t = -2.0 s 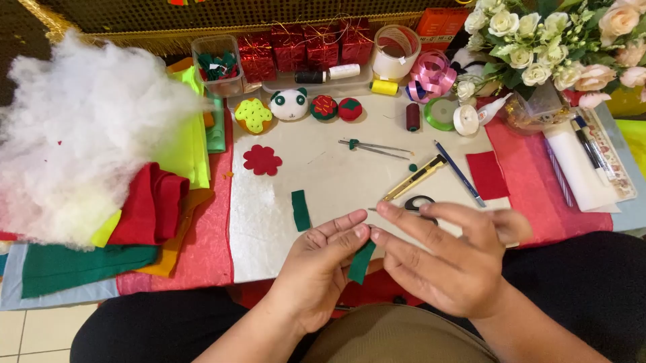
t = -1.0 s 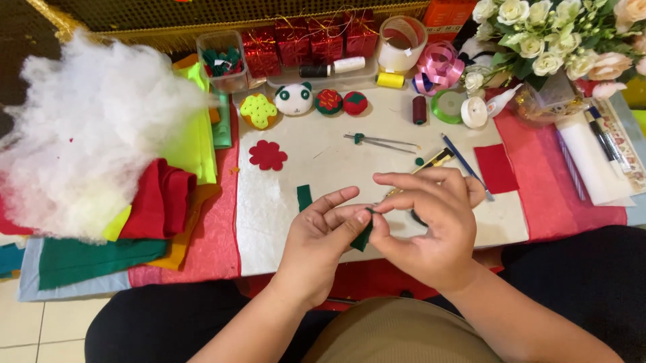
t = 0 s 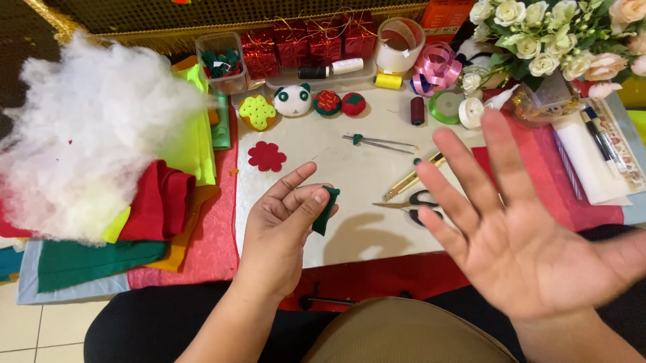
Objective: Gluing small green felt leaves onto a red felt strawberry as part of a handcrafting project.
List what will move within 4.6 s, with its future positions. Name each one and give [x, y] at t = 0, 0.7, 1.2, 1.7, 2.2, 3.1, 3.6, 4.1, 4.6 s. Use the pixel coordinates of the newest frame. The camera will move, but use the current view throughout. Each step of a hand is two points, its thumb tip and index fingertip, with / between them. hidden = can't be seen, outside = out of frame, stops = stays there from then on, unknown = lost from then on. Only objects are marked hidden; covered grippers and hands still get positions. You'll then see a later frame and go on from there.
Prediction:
dark green felt strip: [325, 211] [324, 206] [327, 210] [330, 208] [335, 210] [336, 209] [335, 209] [335, 209] [341, 215]
left hand: [320, 194]/[312, 166] [320, 192]/[311, 165] [323, 193]/[316, 167] [327, 192]/[320, 168] [333, 195]/[326, 170] [336, 190]/[328, 171] [336, 191]/[328, 172] [336, 192]/[328, 170] [342, 203]/[334, 178]
right hand: outside/[489, 117] [367, 248]/[376, 191] [360, 266]/[351, 214] [373, 283]/[351, 249] [383, 273]/[358, 241] [373, 260]/[348, 243] [373, 286]/[353, 238] [442, 255]/[432, 191] [441, 257]/[454, 245]

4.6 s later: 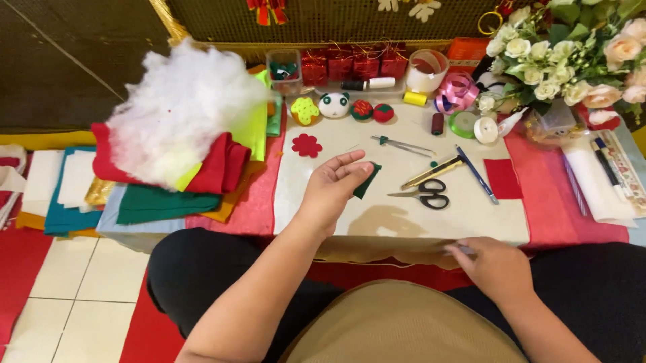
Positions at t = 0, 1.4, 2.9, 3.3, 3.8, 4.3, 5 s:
dark green felt strip: [366, 180] [316, 194] [384, 176] [402, 184] [403, 181] [404, 178] [403, 183]
left hand: [368, 167]/[364, 154] [318, 183]/[311, 173] [391, 160]/[384, 148] [399, 182]/[391, 170] [401, 188]/[392, 169] [402, 190]/[395, 173] [401, 192]/[391, 178]
right hand: [450, 251]/[463, 242] [501, 275]/[535, 214] [431, 227]/[432, 171] [406, 193]/[403, 187] [408, 179]/[409, 177] [409, 167]/[408, 167] [410, 174]/[410, 171]

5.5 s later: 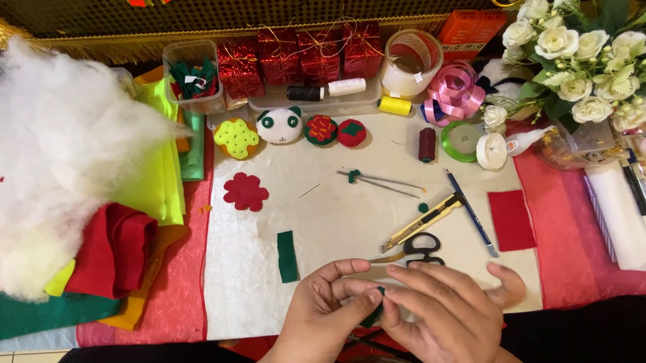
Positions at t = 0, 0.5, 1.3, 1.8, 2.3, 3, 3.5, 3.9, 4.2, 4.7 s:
dark green felt strip: [374, 309] [374, 314] [373, 309] [377, 311] [377, 320] [384, 336] [377, 324] [380, 324] [373, 316] [362, 307]
left hand: [376, 294]/[371, 266] [374, 292]/[372, 271] [373, 294]/[358, 263] [376, 300]/[368, 261] [376, 303]/[373, 273] [386, 330]/[386, 296] [387, 330]/[386, 296] [385, 328]/[385, 294] [385, 320]/[378, 285] [376, 316]/[350, 263]
right hand: [384, 292]/[388, 292] [382, 290]/[388, 300] [381, 293]/[388, 296] [383, 303]/[392, 299] [383, 302]/[388, 305] [386, 343]/[378, 323] [381, 329]/[384, 327] [380, 330]/[384, 323] [378, 312]/[384, 319] [389, 320]/[373, 296]

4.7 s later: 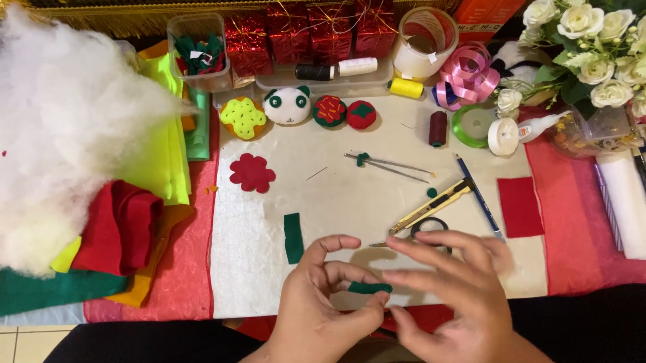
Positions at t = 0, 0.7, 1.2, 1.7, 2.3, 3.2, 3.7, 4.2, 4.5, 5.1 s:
dark green felt strip: [370, 288] [374, 289] [395, 269] [396, 268] [404, 266] [370, 249] [390, 268] [403, 268] stops
black-handled scissors: [423, 235] [423, 235] [423, 235] [423, 235] [423, 235] [431, 243] [441, 263] [439, 262] [442, 264] [438, 261]
left hand: [385, 298]/[358, 245] [379, 303]/[352, 230] [400, 290]/[365, 243] [383, 283]/[364, 245] [385, 280]/[385, 273] [354, 261]/[321, 259] [379, 280]/[343, 269] [391, 285]/[390, 271] [389, 280]/[388, 270] [394, 288]/[389, 271]
right hand: [398, 301]/[383, 278] [381, 292]/[385, 287] [393, 273]/[401, 270] [386, 273]/[391, 280] [390, 269]/[389, 273] [433, 257]/[436, 234] [388, 283]/[427, 241] [393, 273]/[433, 244] [394, 274]/[426, 249] [397, 276]/[434, 241]

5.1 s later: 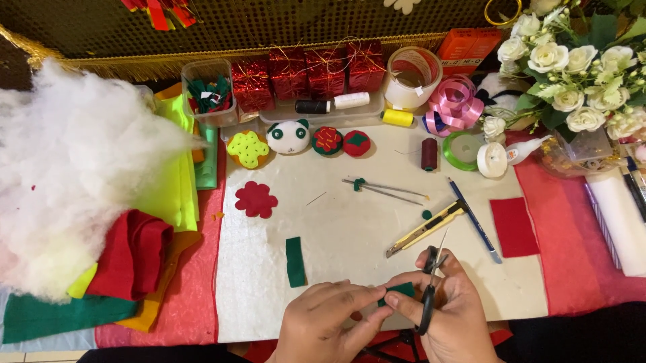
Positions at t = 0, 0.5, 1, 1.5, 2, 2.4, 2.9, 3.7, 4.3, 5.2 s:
dark green felt strip: [397, 292] [390, 294] [390, 294] [380, 293] [378, 292] [378, 291] [378, 293] [382, 287] [386, 277] [389, 267]
black-handled scissors: [431, 281] [435, 286] [430, 290] [416, 298] [413, 299] [413, 302] [413, 302] [418, 285] [423, 278] [431, 276]
left hand: [389, 309]/[383, 292] [381, 299]/[372, 280] [379, 298]/[377, 283] [373, 291]/[375, 285] [370, 290]/[372, 286] [369, 290]/[371, 286] [369, 291]/[372, 289] [376, 285]/[375, 279] [380, 286]/[376, 272] [377, 277]/[378, 264]
right hand: [395, 297]/[430, 262] [396, 297]/[419, 269] [391, 298]/[389, 283] [376, 306]/[403, 282] [385, 306]/[415, 279] [384, 304]/[410, 282] [384, 308]/[412, 287] [394, 306]/[417, 277] [387, 280]/[416, 259] [395, 273]/[426, 253]

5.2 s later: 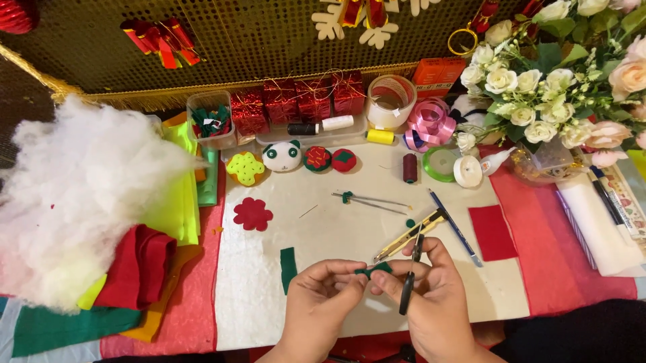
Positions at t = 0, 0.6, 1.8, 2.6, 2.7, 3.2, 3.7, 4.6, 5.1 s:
dark green felt strip: [374, 269] [354, 259] [342, 280] [383, 342] [386, 346] [385, 342] [373, 324] [368, 305] [365, 290]
black-handled scissors: [411, 274] [379, 306] [410, 268] [394, 253] stops
left hand: [363, 279]/[365, 268] [346, 267]/[334, 248] [341, 283]/[331, 265] [381, 342]/[361, 316] [382, 346]/[366, 316] [379, 338]/[362, 310] [372, 326]/[348, 312] [364, 303]/[344, 288] [359, 298]/[341, 264]
right hand: [379, 274]/[407, 255] [351, 326]/[374, 311] [413, 287]/[447, 280] [370, 357]/[377, 329] [373, 358]/[379, 335] [369, 348]/[377, 329] [373, 331]/[383, 318] [366, 306]/[362, 294] [360, 298]/[361, 279]

